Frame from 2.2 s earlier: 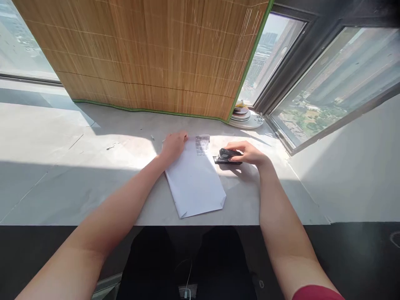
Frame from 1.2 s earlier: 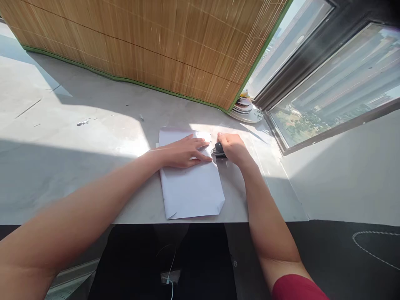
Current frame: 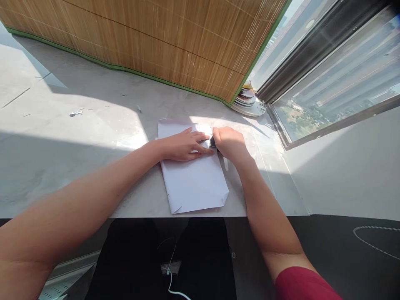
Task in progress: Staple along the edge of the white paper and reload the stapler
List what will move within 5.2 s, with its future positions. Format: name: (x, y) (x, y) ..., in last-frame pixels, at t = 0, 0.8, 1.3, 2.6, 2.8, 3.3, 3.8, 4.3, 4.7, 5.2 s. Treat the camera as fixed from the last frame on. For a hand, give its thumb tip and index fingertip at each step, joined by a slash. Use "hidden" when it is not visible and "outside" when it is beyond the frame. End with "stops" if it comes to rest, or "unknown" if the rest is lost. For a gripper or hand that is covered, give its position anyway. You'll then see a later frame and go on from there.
black stapler: (215, 142) (226, 142) (236, 120) (193, 147) (192, 146) (196, 142) (197, 142) (198, 120) (209, 120) (197, 151)
white paper: (193, 169) (190, 169) (193, 168) (202, 168) (203, 167) stops
left hand: (203, 156)/(212, 159) (198, 154)/(211, 152) (198, 152)/(204, 151) (189, 121)/(195, 123) (187, 119)/(195, 116) (190, 114)/(193, 120) (177, 89)/(188, 110) (178, 88)/(196, 113) (175, 88)/(194, 110) (183, 89)/(202, 111)
right hand: (210, 130)/(215, 141) (226, 125)/(229, 140) (232, 119)/(235, 124) (206, 151)/(206, 143) (198, 154)/(198, 149) (214, 143)/(208, 139) (203, 150)/(197, 135) (203, 129)/(194, 125) (208, 126)/(205, 117) (202, 146)/(191, 139)

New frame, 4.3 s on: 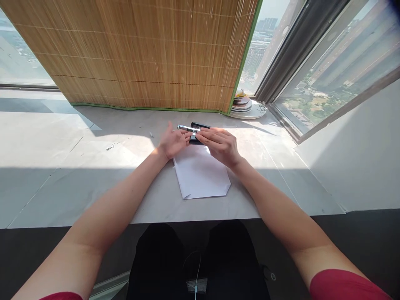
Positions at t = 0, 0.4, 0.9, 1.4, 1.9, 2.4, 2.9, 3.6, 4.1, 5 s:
black stapler: (199, 133) (208, 132) (202, 160) (202, 160) (202, 160) (202, 160) (201, 156) (208, 142) (208, 141) (209, 153)
short strip of staples: hidden (179, 139) (181, 139) (185, 143) (235, 128) (233, 130) hidden hidden hidden hidden
short strip of staples: (152, 135) (152, 135) (152, 135) (152, 135) (152, 135) (152, 135) (178, 129) (191, 145) hidden hidden
left hand: (177, 114)/(195, 129) (175, 114)/(193, 127) (180, 115)/(199, 126) (181, 115)/(207, 132) (162, 125)/(165, 127) (148, 138)/(152, 135) (182, 126)/(182, 127) (194, 145)/(194, 145) (194, 144)/(193, 144) (204, 158)/(200, 144)
right hand: (203, 141)/(194, 139) (206, 137)/(202, 131) (201, 155)/(193, 151) (196, 151)/(184, 147) (238, 126)/(234, 130) (236, 129)/(233, 131) (198, 161)/(193, 152) (204, 145)/(202, 140) (204, 145)/(202, 140) (203, 157)/(200, 151)

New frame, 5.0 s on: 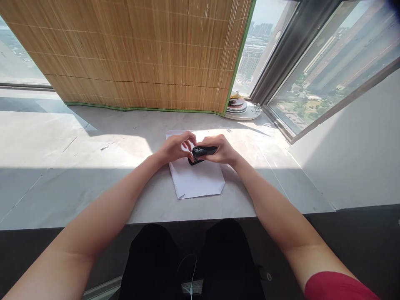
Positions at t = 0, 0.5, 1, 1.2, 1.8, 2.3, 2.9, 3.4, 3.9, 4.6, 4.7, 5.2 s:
black stapler: (203, 153) (226, 131) (218, 140) (216, 140) (211, 143) (211, 144) (219, 142) (218, 142) (188, 140) (226, 153) (227, 157) (139, 158)
white paper: (195, 168) (193, 164) (192, 160) (194, 162) (193, 169) (194, 168) (195, 168) (195, 168) (195, 167) (233, 180) (235, 179) (225, 172)
left hand: (198, 158)/(195, 144) (172, 135)/(174, 133) (169, 130)/(171, 133) (183, 134)/(182, 127) (199, 160)/(209, 152) (200, 161)/(209, 152) (199, 161)/(207, 155) (198, 160)/(208, 153) (156, 117)/(157, 131) (159, 122)/(155, 132) (159, 122)/(154, 132) (153, 119)/(150, 131)
right hand: (197, 157)/(194, 151) (224, 131)/(223, 126) (214, 144)/(212, 139) (212, 145)/(209, 138) (211, 130)/(218, 143) (211, 134)/(211, 143) (204, 137)/(206, 144) (220, 148)/(216, 141) (185, 143)/(186, 139) (226, 154)/(227, 151) (234, 146)/(232, 145) (217, 140)/(215, 133)

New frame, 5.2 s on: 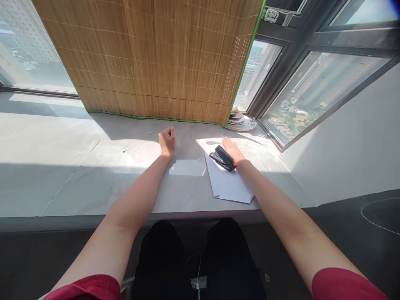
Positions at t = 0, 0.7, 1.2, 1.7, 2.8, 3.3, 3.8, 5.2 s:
black stapler: (224, 158) (224, 158) (224, 158) (224, 158) (188, 163) (197, 165) (198, 165) (160, 177)
white paper: (228, 176) (160, 176) (162, 174) (157, 177) (198, 184) stops
left hand: (170, 128)/(168, 137) (98, 164)/(91, 160) (99, 163)/(91, 159) (98, 161)/(89, 158) (99, 164)/(96, 161) (179, 172)/(183, 164) (176, 168)/(182, 166) (130, 166)/(142, 154)
right hand: (221, 147)/(218, 141) (156, 146)/(154, 137) (191, 145)/(191, 152) (164, 163)/(158, 162) (193, 175)/(193, 163) (206, 169)/(199, 162) (214, 165)/(213, 170) (162, 186)/(151, 185)

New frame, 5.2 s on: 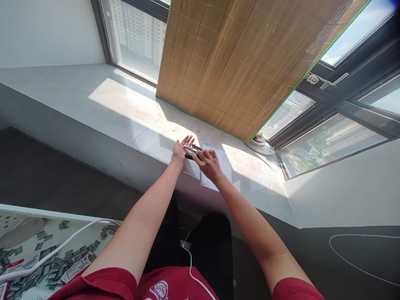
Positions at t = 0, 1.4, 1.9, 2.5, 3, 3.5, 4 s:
black stapler: (194, 153) (218, 164) stops
left hand: (179, 139)/(189, 135) (187, 137)/(196, 136) (190, 141)/(193, 141) (195, 143)/(194, 143) (195, 135)/(199, 130) (194, 138)/(194, 141) (192, 149)/(195, 151)
right hand: (199, 157)/(190, 155) (187, 150)/(185, 152) (221, 144)/(220, 142) unknown

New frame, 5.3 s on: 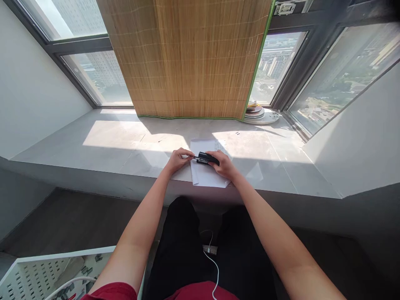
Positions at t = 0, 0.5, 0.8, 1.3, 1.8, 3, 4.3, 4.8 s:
black stapler: (208, 159) (207, 159) (211, 157) (211, 160) (205, 169) (243, 152) stops
white paper: (209, 167) (209, 167) (209, 167) (209, 167) (209, 167) (210, 166) (215, 170) (220, 172)
left hand: (192, 158)/(195, 156) (193, 158)/(195, 157) (193, 157)/(195, 156) (195, 163)/(193, 158) (198, 176)/(199, 156) (213, 140)/(214, 139) (224, 159)/(227, 156) (227, 161)/(235, 156)
right hand: (210, 162)/(203, 153) (209, 162)/(203, 153) (212, 160)/(208, 151) (212, 163)/(210, 154) (206, 173)/(202, 164) (245, 152)/(243, 146) (244, 152)/(237, 145) (245, 151)/(236, 145)

